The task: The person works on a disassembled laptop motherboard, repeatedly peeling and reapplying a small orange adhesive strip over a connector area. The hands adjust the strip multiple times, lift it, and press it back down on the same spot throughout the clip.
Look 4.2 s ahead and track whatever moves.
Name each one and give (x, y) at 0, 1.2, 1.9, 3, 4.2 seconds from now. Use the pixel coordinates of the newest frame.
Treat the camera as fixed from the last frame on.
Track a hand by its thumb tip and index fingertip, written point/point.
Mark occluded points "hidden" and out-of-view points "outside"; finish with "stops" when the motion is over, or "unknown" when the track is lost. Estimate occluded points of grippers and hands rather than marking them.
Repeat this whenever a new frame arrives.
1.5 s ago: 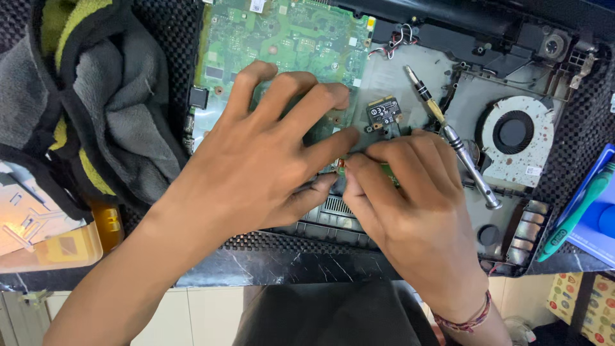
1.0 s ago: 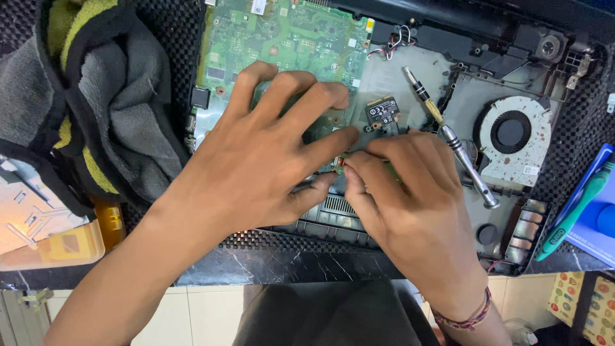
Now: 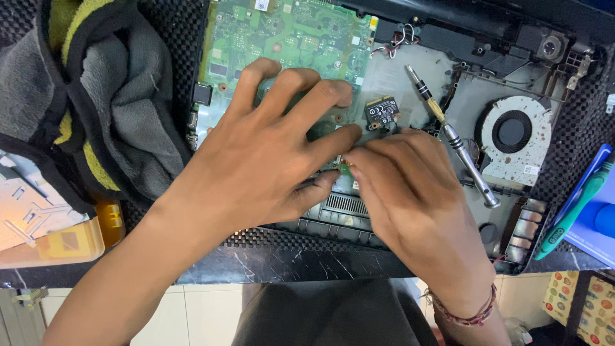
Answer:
small green ASUS circuit board: (391, 171) (391, 171) hidden hidden (411, 165)
right hand: (354, 169)/(352, 157) (356, 162)/(353, 164) (370, 166)/(352, 162) (362, 166)/(367, 161) (363, 163)/(371, 161)

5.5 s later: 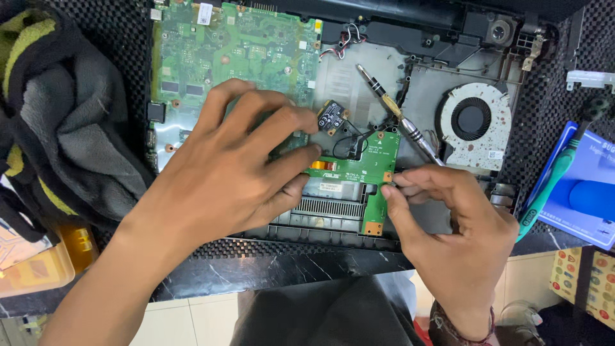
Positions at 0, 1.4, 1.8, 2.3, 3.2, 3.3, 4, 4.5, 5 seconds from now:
small orange ribbon strip: (320, 165) (311, 162) (307, 162) (316, 166) (328, 172) (328, 173) (326, 169) (304, 159) (303, 160)
small black wireless card: (332, 118) (323, 109) (323, 109) (323, 109) (323, 109) (323, 109) (323, 109) (322, 103) (326, 108)
left hand: (308, 168)/(309, 150) (284, 119)/(281, 62) (283, 120)/(280, 61) (280, 121)/(284, 76) (313, 168)/(315, 171) (312, 169)/(315, 174) (314, 174)/(317, 175) (293, 180)/(303, 118) (296, 180)/(304, 118)
right hand: (386, 183)/(407, 179) (318, 166)/(323, 160) (314, 165)/(319, 161) (321, 169)/(323, 168) (342, 180)/(336, 164) (349, 180)/(336, 169) (331, 174)/(336, 167) (311, 163)/(306, 152) (315, 159)/(307, 153)

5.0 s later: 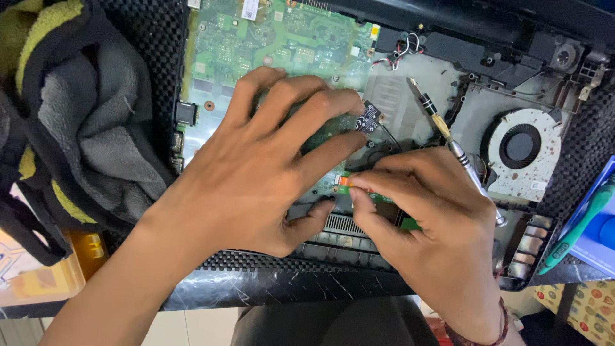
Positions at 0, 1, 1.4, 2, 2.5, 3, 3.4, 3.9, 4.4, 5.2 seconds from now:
small orange ribbon strip: (346, 182) (349, 186) (356, 189) (381, 192) (379, 188) (382, 188) (383, 188) (382, 187) (382, 188) (387, 190)
small green ASUS circuit board: (394, 204) (394, 204) (394, 204) (405, 196) stops
left hand: (335, 202)/(354, 139) (334, 205)/(355, 146) (368, 199)/(366, 173) (377, 196)/(375, 197) (374, 195)/(373, 189) (380, 197)/(380, 187) (381, 194)/(379, 188) (378, 180)/(373, 194) (379, 196)/(374, 193) (385, 200)/(375, 192)
right hand: (358, 182)/(352, 175) (356, 187)/(347, 182) (362, 191)/(369, 184) (381, 209)/(398, 197) (382, 204)/(398, 194) (384, 200)/(397, 192) stops

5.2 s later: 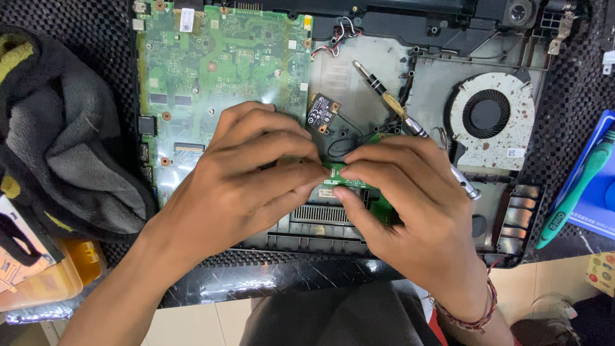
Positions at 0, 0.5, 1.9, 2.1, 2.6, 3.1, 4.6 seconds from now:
left hand: (326, 182)/(319, 176) (328, 185)/(325, 176) (327, 186)/(324, 175) (327, 185)/(324, 176) (328, 179)/(325, 176) (324, 180)/(328, 177) (328, 181)/(331, 173)

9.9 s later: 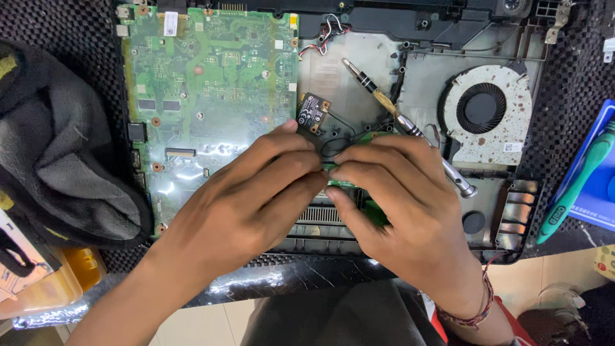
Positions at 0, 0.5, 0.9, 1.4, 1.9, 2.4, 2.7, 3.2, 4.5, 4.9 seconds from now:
left hand: (319, 181)/(318, 179) (316, 198)/(313, 173) (305, 180)/(306, 175) (312, 185)/(312, 168) (307, 177)/(310, 171) (307, 191)/(301, 180) (306, 182)/(307, 167) (307, 183)/(317, 170) (305, 205)/(308, 202) (303, 181)/(302, 178)
right hand: (328, 183)/(339, 175) (325, 188)/(341, 168) (325, 181)/(335, 165) (329, 185)/(332, 164) (327, 180)/(335, 165) (320, 189)/(332, 162) (323, 186)/(334, 164) (322, 191)/(335, 166) (345, 199)/(345, 182) (355, 183)/(354, 167)

